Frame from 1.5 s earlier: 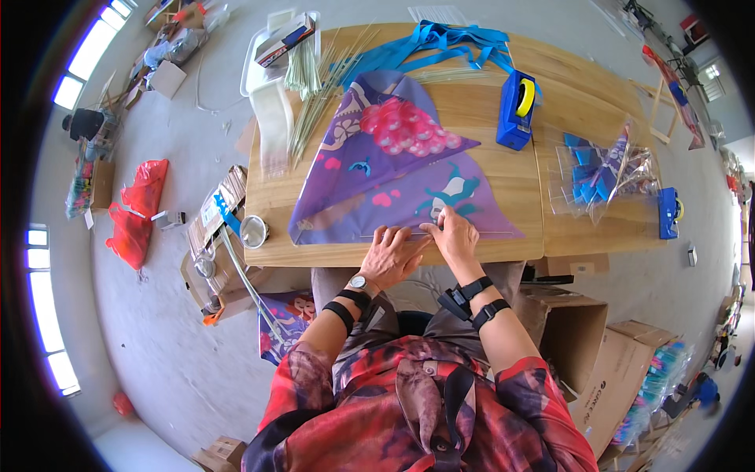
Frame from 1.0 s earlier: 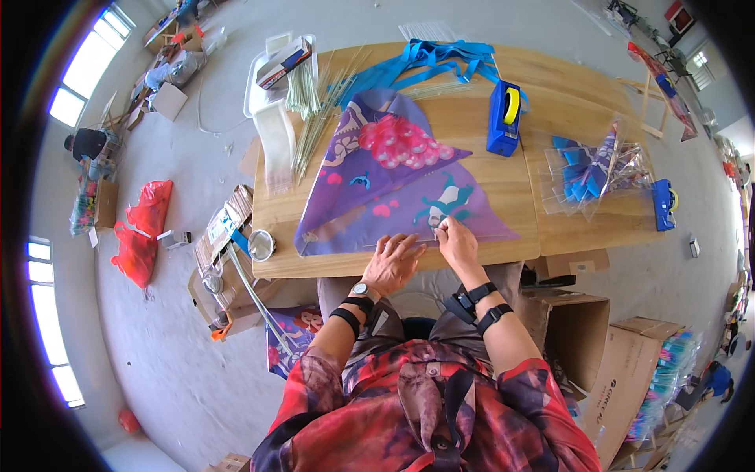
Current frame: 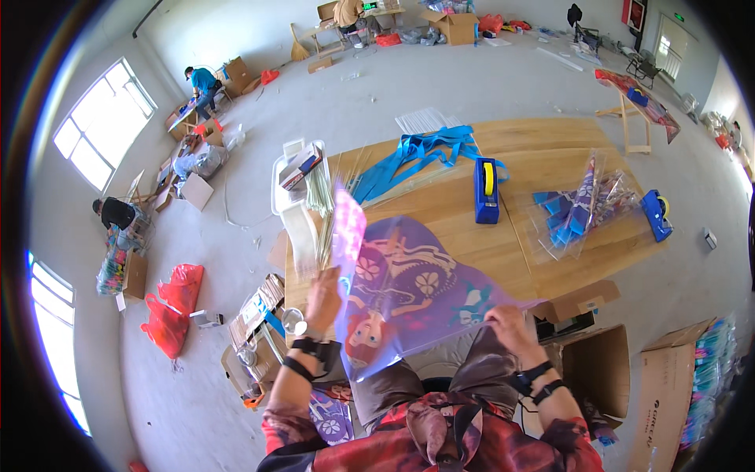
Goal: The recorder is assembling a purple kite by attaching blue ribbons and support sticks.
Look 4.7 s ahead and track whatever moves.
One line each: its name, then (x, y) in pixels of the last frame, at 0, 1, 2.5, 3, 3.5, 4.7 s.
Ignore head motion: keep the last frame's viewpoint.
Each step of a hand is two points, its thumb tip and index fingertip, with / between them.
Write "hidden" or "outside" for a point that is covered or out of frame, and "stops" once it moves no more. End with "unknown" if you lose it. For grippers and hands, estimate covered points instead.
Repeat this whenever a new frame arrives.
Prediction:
purple princess kite: (407, 289) (434, 255) (441, 247) (428, 254) (412, 262) (419, 260)
left hand: (333, 290)/(339, 269) (343, 254)/(340, 254) (494, 297)/(491, 268) (494, 294)/(491, 261) (405, 304)/(402, 283) (446, 309)/(443, 291)
right hand: (491, 324)/(489, 319) (534, 179)/(535, 180) (494, 156)/(494, 159) (472, 192)/(480, 196) (440, 282)/(441, 289) (445, 276)/(436, 263)

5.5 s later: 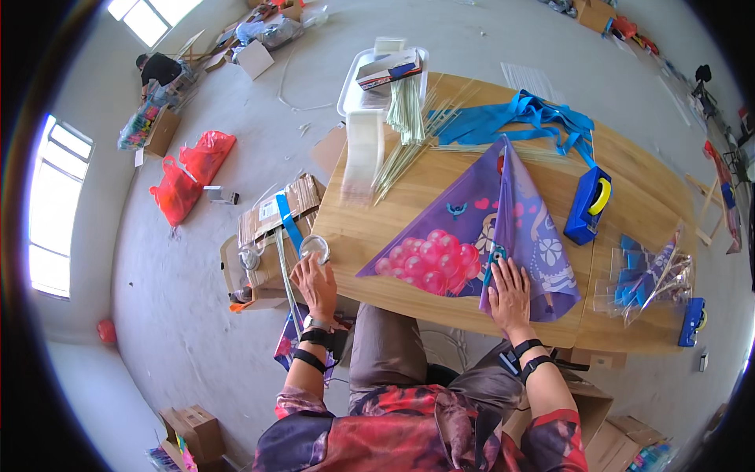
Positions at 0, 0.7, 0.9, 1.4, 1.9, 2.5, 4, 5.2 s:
left hand: (325, 264)/(320, 255) (368, 242)/(363, 233) (455, 199)/(455, 199) (475, 146)/(470, 138) (471, 119)/(464, 116) (454, 124)/(448, 127) (455, 121)/(450, 121) (451, 108)/(440, 104)

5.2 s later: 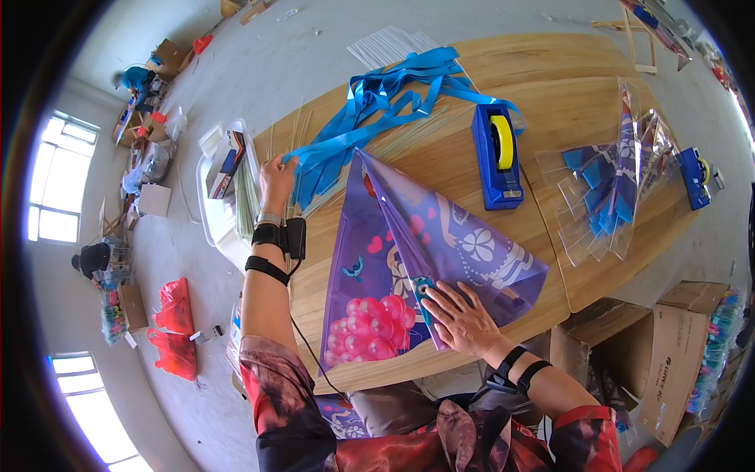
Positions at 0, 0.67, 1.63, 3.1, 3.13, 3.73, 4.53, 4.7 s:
blue ribbon: (348, 139) (393, 72) (431, 379) (419, 403) (420, 402) (458, 390) (466, 369) (464, 369)
blue ribbon: (344, 142) (388, 75) (429, 385) (423, 418) (424, 417) (450, 403) (457, 395) (458, 394)
left hand: (295, 158)/(285, 161) (349, 82)/(364, 79) (402, 463)/(406, 462) (410, 365)/(415, 349) (411, 364)/(417, 349) (457, 373)/(464, 370) (461, 353)/(456, 367) (460, 354)/(455, 365)

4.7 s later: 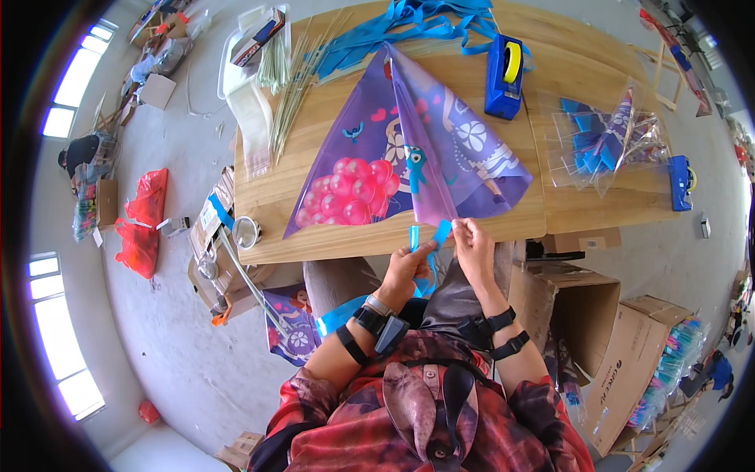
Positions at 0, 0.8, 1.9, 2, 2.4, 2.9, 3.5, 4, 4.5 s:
blue ribbon: (421, 288) (422, 285) hidden hidden hidden hidden hidden (332, 310) (329, 311)
left hand: (432, 243)/(425, 254) (430, 240)/(430, 247) (414, 259)/(437, 231) stops
right hand: (455, 223)/(454, 227) (457, 243)/(449, 225) (465, 240)/(460, 212) (464, 239)/(460, 212) (464, 243)/(450, 220) (458, 245)/(445, 225) (458, 246)/(444, 224) (503, 182)/(504, 164) (517, 95)/(516, 100)

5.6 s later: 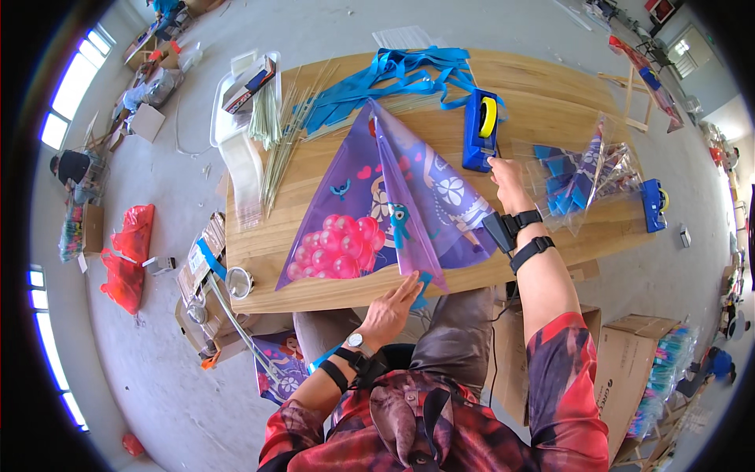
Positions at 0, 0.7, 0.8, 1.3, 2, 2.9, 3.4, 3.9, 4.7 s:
blue ribbon: (322, 359) (322, 359) (322, 359) (322, 359) (322, 359) (322, 359) (322, 359) (359, 335) (352, 333)
left hand: (401, 306)/(420, 284) (406, 304)/(423, 281) (405, 305)/(423, 282) (404, 307)/(422, 283) (405, 305)/(421, 282) (403, 308)/(423, 281) (414, 302)/(428, 284) (356, 288)/(363, 286) (322, 287)/(338, 288)
right hand: (489, 156)/(492, 167) (460, 252)/(448, 256) (455, 267)/(443, 271) (448, 274)/(433, 274) (442, 274)/(430, 273) (430, 263)/(447, 258) (437, 266)/(452, 257) (362, 273)/(372, 254) (314, 279)/(325, 278)

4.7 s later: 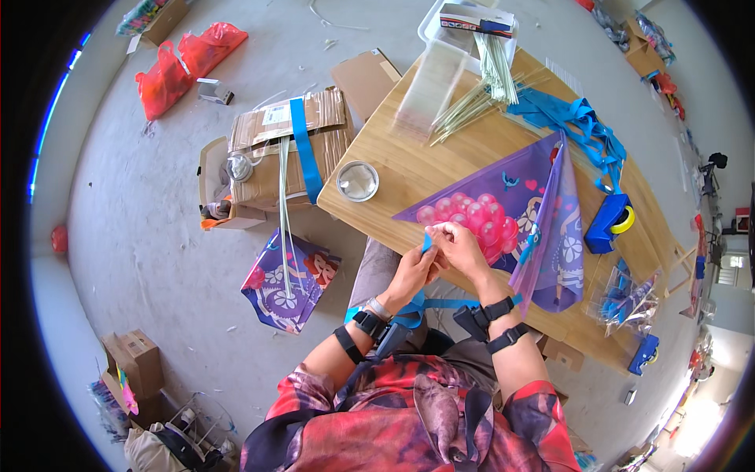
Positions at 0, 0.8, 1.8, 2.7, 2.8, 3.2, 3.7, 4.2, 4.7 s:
blue ribbon: (415, 301) (417, 286) (412, 283) (400, 280) stops
left hand: (432, 246)/(443, 257) (423, 258)/(430, 274) (418, 230)/(393, 222) (415, 230)/(400, 225) (417, 230)/(402, 226) (415, 230)/(400, 227) (412, 230)/(400, 230) (412, 225)/(399, 239) (417, 224)/(398, 221)
right hand: (428, 233)/(432, 238) (429, 222)/(436, 219) (425, 217)/(434, 215) (417, 217)/(429, 214) (422, 213)/(432, 213) (428, 210)/(432, 211) (417, 219)/(431, 215) (419, 218)/(432, 214) (439, 207)/(439, 208)

